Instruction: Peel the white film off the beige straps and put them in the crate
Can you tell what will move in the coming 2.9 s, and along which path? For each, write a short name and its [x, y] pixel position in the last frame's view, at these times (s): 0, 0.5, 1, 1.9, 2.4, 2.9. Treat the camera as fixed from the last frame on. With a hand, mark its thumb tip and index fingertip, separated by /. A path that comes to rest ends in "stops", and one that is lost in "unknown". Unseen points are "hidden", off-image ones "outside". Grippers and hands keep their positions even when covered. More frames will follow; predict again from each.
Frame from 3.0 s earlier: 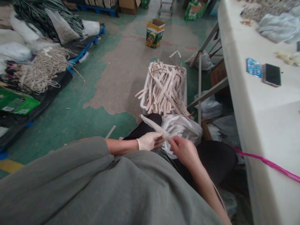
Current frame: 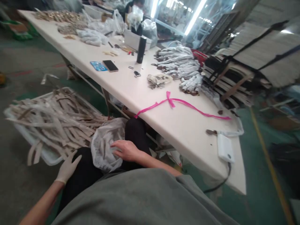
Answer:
white power bank: [225, 148] [225, 148] [229, 147] [194, 125] [179, 116] [172, 113]

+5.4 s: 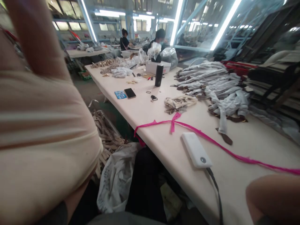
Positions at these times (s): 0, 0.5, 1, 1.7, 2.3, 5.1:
long pale strap with white film: [185, 101] [179, 93] [171, 82] [83, 171] [101, 174] [139, 160]

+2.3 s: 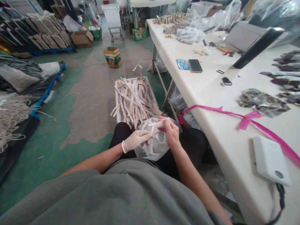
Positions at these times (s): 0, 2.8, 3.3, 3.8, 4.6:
long pale strap with white film: [155, 127] [184, 135] [189, 135] [169, 138] [130, 129]
right hand: [165, 119]/[159, 119] [195, 157]/[188, 159] [191, 155]/[184, 155] [174, 150]/[171, 162] [176, 100]/[171, 105]

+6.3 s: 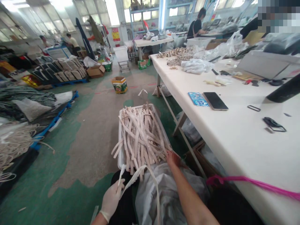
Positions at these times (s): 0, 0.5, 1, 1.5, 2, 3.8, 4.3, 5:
long pale strap with white film: [135, 176] [136, 175] [136, 179] [135, 179] hidden hidden outside outside
clear bag of metal buckles: hidden hidden hidden hidden hidden outside [212, 133] [141, 203]
right hand: [169, 154]/[166, 152] [161, 148]/[161, 144] [129, 144]/[128, 143] [132, 130]/[132, 125] [140, 123]/[140, 119] outside unknown

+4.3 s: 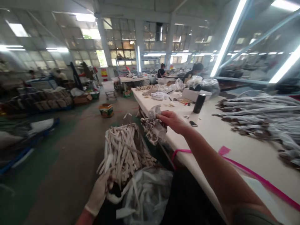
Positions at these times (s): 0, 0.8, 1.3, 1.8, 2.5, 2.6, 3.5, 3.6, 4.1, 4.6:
long pale strap with white film: [115, 198] [110, 185] [107, 175] [105, 170] [101, 185] [102, 184] [111, 175] [113, 173] [102, 179] [100, 166]
clear bag of metal buckles: [154, 126] [118, 181] [113, 179] [112, 177] [105, 179] [105, 180] [115, 177] [118, 176] [102, 182] [112, 168]
left hand: [112, 171]/[115, 170] [114, 173]/[115, 183] [109, 172]/[111, 179] [111, 172]/[110, 176] [100, 172]/[103, 179] unknown
right hand: [155, 117]/[160, 123] [116, 161]/[119, 165] [122, 153]/[122, 157] [118, 160]/[120, 165] [104, 191]/[107, 171] [105, 185]/[108, 173] [121, 156]/[125, 163] [129, 147]/[133, 152] [108, 178]/[107, 166] [120, 164]/[121, 164]

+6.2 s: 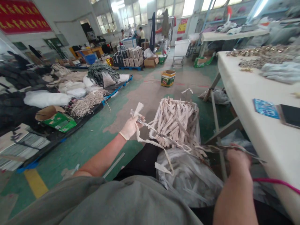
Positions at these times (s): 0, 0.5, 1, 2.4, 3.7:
long pale strap with white film: [143, 140] [169, 150] [165, 147] [169, 154] [167, 154]
clear bag of metal buckles: [162, 134] [167, 140] [165, 137] [166, 137] [163, 136]
left hand: [139, 117]/[141, 117] [170, 134]/[172, 135] [167, 135]/[169, 134] [173, 132]/[170, 140] [164, 128]/[168, 131]

